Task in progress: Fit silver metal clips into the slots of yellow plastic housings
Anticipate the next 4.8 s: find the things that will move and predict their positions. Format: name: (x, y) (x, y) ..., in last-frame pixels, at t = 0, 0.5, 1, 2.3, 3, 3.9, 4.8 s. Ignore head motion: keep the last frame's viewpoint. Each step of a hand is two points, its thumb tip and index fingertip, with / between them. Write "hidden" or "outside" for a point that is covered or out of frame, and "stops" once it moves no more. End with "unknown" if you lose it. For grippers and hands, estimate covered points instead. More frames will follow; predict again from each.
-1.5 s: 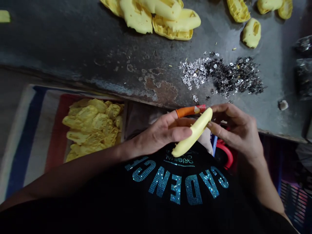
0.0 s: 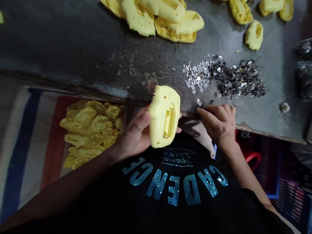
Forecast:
yellow plastic housing: (164, 116) (176, 124) (184, 132) (190, 136) (190, 137) (171, 112) (191, 135)
silver metal clip: hidden (200, 115) (194, 126) hidden hidden hidden hidden
left hand: (150, 108)/(175, 105) (169, 110)/(187, 111) (184, 118)/(198, 119) (187, 129)/(197, 116) (187, 146)/(195, 129) (161, 108)/(176, 95) (186, 123)/(204, 114)
right hand: (204, 114)/(198, 110) (201, 117)/(200, 116) (199, 129)/(193, 130) (197, 137)/(203, 114) (193, 134)/(201, 114) (203, 102)/(204, 108) (202, 123)/(204, 128)

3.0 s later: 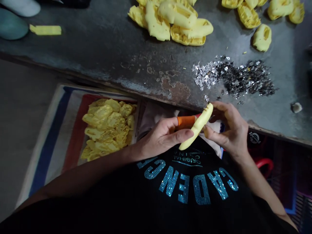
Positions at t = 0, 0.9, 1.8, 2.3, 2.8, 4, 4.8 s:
yellow plastic housing: (197, 127) (181, 103) (198, 124) (196, 122) (195, 124) (199, 127) (198, 129)
left hand: (195, 131)/(202, 121) (172, 97)/(185, 90) (194, 110)/(211, 108) (189, 110)/(203, 106) (189, 111)/(210, 111) (193, 113)/(211, 113) (190, 117)/(209, 116)
right hand: (200, 126)/(207, 106) (210, 99)/(211, 104) (209, 113)/(210, 119) (207, 115)/(205, 114) (209, 120)/(200, 113) (221, 121)/(214, 117) (220, 122)/(218, 112)

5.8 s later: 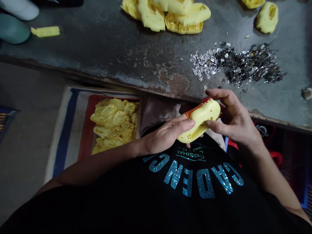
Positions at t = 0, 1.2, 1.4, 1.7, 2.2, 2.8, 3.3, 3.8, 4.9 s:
yellow plastic housing: (199, 121) (198, 124) (197, 122) (198, 121) (198, 121) (199, 124) (204, 115) (203, 112) (109, 80)
left hand: (196, 118)/(209, 118) (195, 122)/(206, 106) (194, 118)/(206, 104) (193, 119)/(201, 105) (195, 117)/(204, 104) (202, 135)/(203, 110) (211, 137)/(204, 111) (204, 136)/(208, 110) (124, 97)/(80, 62)
right hand: (203, 124)/(205, 93) (201, 127)/(204, 100) (203, 125)/(206, 99) (207, 120)/(208, 118) (207, 118)/(209, 107) (201, 124)/(202, 97) (203, 133)/(228, 99) (202, 123)/(232, 96) unknown

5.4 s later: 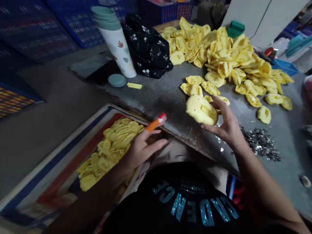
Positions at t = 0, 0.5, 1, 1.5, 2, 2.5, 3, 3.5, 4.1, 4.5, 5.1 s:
yellow plastic housing: (201, 110) (211, 153) (207, 161) (218, 162) (209, 170) (214, 165) (215, 160) (222, 167) (219, 173) (219, 172) (220, 175)
silver metal clip: hidden hidden hidden hidden hidden hidden (251, 161) (238, 162) (235, 166) (238, 167) hidden
left hand: (163, 141)/(161, 121) (213, 150)/(214, 136) (212, 143)/(219, 155) (218, 154)/(222, 146) (202, 144)/(211, 150) (216, 153)/(226, 161) (212, 150)/(226, 158) (219, 155)/(231, 163) (219, 158)/(229, 159) (218, 157)/(228, 158) (219, 160)/(230, 160)
right hand: (200, 127)/(211, 96) (217, 186)/(229, 158) (251, 161)/(248, 160) (253, 168)/(252, 167) (217, 183)/(221, 159) (248, 158)/(247, 160) (252, 163)/(251, 161) (239, 168)/(242, 166) (236, 170)/(237, 170) (239, 172)/(239, 168) (241, 175)/(241, 167)

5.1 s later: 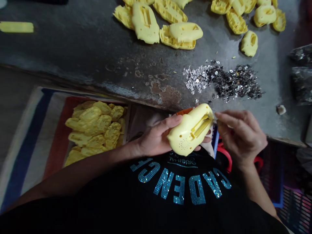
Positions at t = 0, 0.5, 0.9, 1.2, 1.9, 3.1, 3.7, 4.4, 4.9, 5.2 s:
yellow plastic housing: (190, 129) (197, 139) (198, 143) (192, 133) (178, 108) (185, 126) (184, 125) (195, 115) (195, 130) (168, 108)
silver metal clip: hidden hidden hidden hidden (213, 102) (193, 119) hidden hidden hidden hidden
left hand: (182, 112)/(204, 110) (191, 148)/(205, 123) (179, 138)/(195, 115) unknown
right hand: (217, 122)/(214, 113) (207, 128)/(209, 120) (201, 127)/(203, 119) (192, 123)/(188, 120) (217, 106)/(213, 104) (198, 125)/(193, 124) (202, 124)/(201, 116) unknown

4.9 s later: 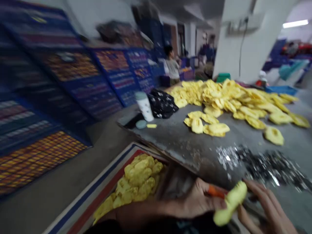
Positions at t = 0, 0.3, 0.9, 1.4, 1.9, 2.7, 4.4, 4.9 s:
yellow plastic housing: (231, 203) (206, 172) (207, 167) (217, 187) (221, 193) (218, 188) hidden hidden
yellow plastic housing: (218, 128) (218, 128) (218, 128) (218, 128) (218, 128) (218, 128) (217, 124) (210, 141)
left hand: (231, 211)/(231, 199) (203, 170)/(208, 161) (202, 161)/(210, 160) (213, 172)/(228, 184) (216, 174)/(233, 187) (214, 171)/(232, 182) unknown
right hand: (237, 201)/(240, 180) (250, 186)/(249, 184) (230, 171)/(230, 174) (229, 181)/(226, 181) (229, 185)/(231, 183) (227, 180)/(230, 180) (222, 131)/(216, 121) (215, 152)/(209, 131)

